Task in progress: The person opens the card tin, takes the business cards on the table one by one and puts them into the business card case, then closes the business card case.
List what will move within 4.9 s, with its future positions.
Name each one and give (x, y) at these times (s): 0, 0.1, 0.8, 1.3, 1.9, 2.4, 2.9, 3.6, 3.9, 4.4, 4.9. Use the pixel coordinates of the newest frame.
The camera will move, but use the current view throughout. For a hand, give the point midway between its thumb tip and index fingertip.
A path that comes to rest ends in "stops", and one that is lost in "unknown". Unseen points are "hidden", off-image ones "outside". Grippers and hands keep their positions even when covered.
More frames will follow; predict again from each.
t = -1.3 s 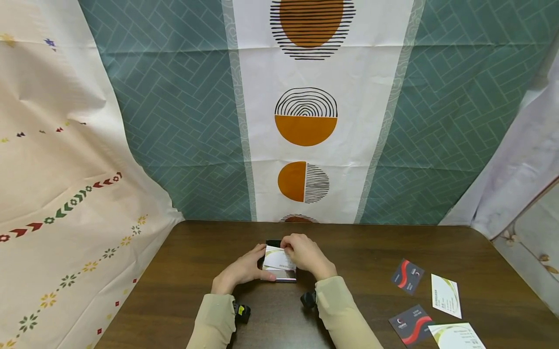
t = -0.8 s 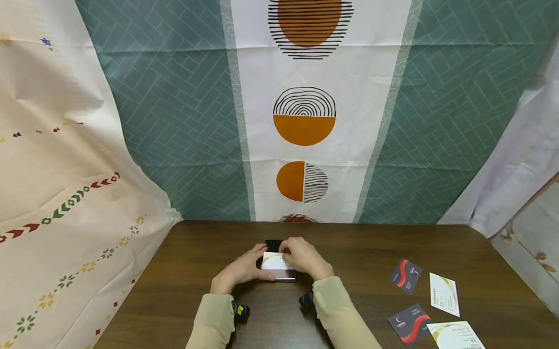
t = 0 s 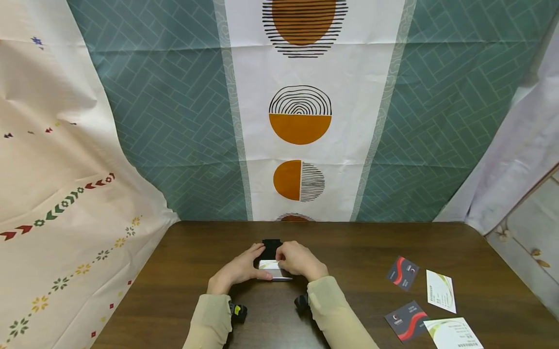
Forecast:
right hand: (276, 265) (277, 265) (275, 264) (285, 250) (324, 241) (364, 249) (403, 263) (403, 272) (399, 269) stops

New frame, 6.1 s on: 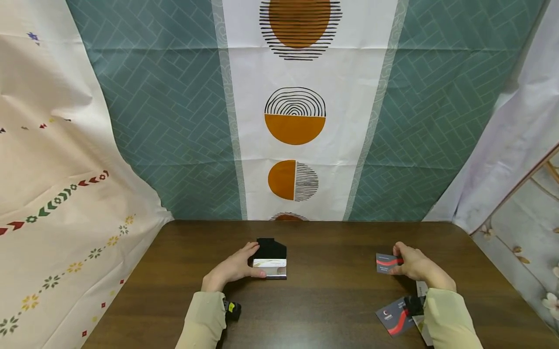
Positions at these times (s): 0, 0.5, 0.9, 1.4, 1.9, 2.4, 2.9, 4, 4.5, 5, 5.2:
dark business card with red wave: (390, 264) (375, 252) (354, 245) (317, 244) (288, 249) (271, 252) (269, 256) (269, 260) stops
right hand: (391, 265) (378, 249) (355, 242) (318, 240) (290, 244) (270, 247) (267, 251) (269, 258) stops

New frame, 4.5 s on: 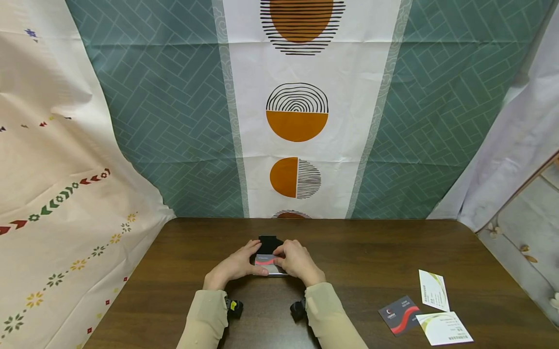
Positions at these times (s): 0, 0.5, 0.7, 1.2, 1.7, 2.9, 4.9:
right hand: (270, 259) (272, 259) (272, 259) (271, 260) (270, 257) (331, 229) (441, 278)

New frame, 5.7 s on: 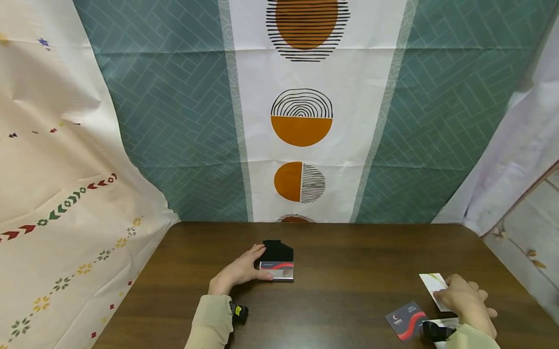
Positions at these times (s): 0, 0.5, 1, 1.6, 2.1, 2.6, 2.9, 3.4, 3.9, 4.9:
white business card with green curve: (437, 292) (430, 292) (423, 284) (414, 275) (397, 271) (376, 266) (359, 267) (335, 273) (315, 269) (279, 256)
right hand: (439, 293) (427, 291) unknown

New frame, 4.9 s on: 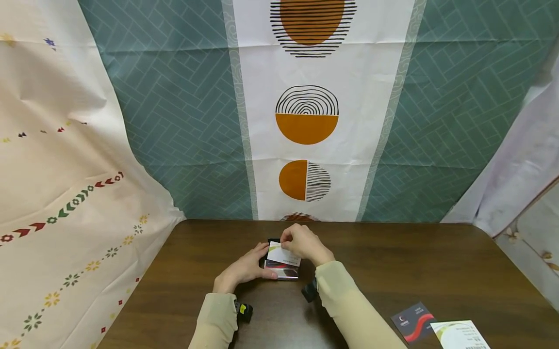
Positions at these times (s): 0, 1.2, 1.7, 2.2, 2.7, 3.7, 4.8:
white business card with green curve: (284, 255) (276, 264) (277, 265) (276, 266) (276, 266) (281, 264) (281, 264)
right hand: (279, 247) (277, 262) (277, 263) (277, 265) (277, 264) (304, 236) (381, 283)

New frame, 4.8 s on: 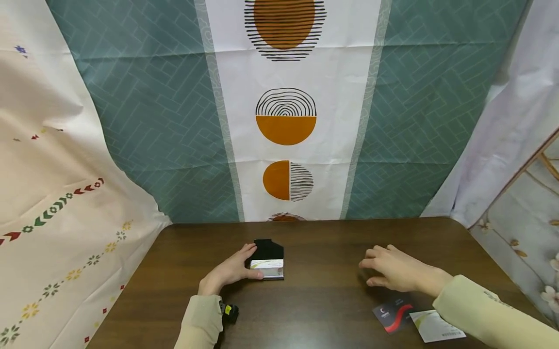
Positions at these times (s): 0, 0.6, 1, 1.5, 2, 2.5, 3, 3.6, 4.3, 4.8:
dark business card with red wave: (395, 313) (392, 315) (389, 314) (389, 313) (386, 311) (375, 301) (345, 288) (316, 269) (276, 258) (262, 254)
right hand: (361, 277) (377, 305) (382, 313) (387, 317) (384, 312) (372, 296) (347, 282) (320, 264) (281, 253) (268, 249)

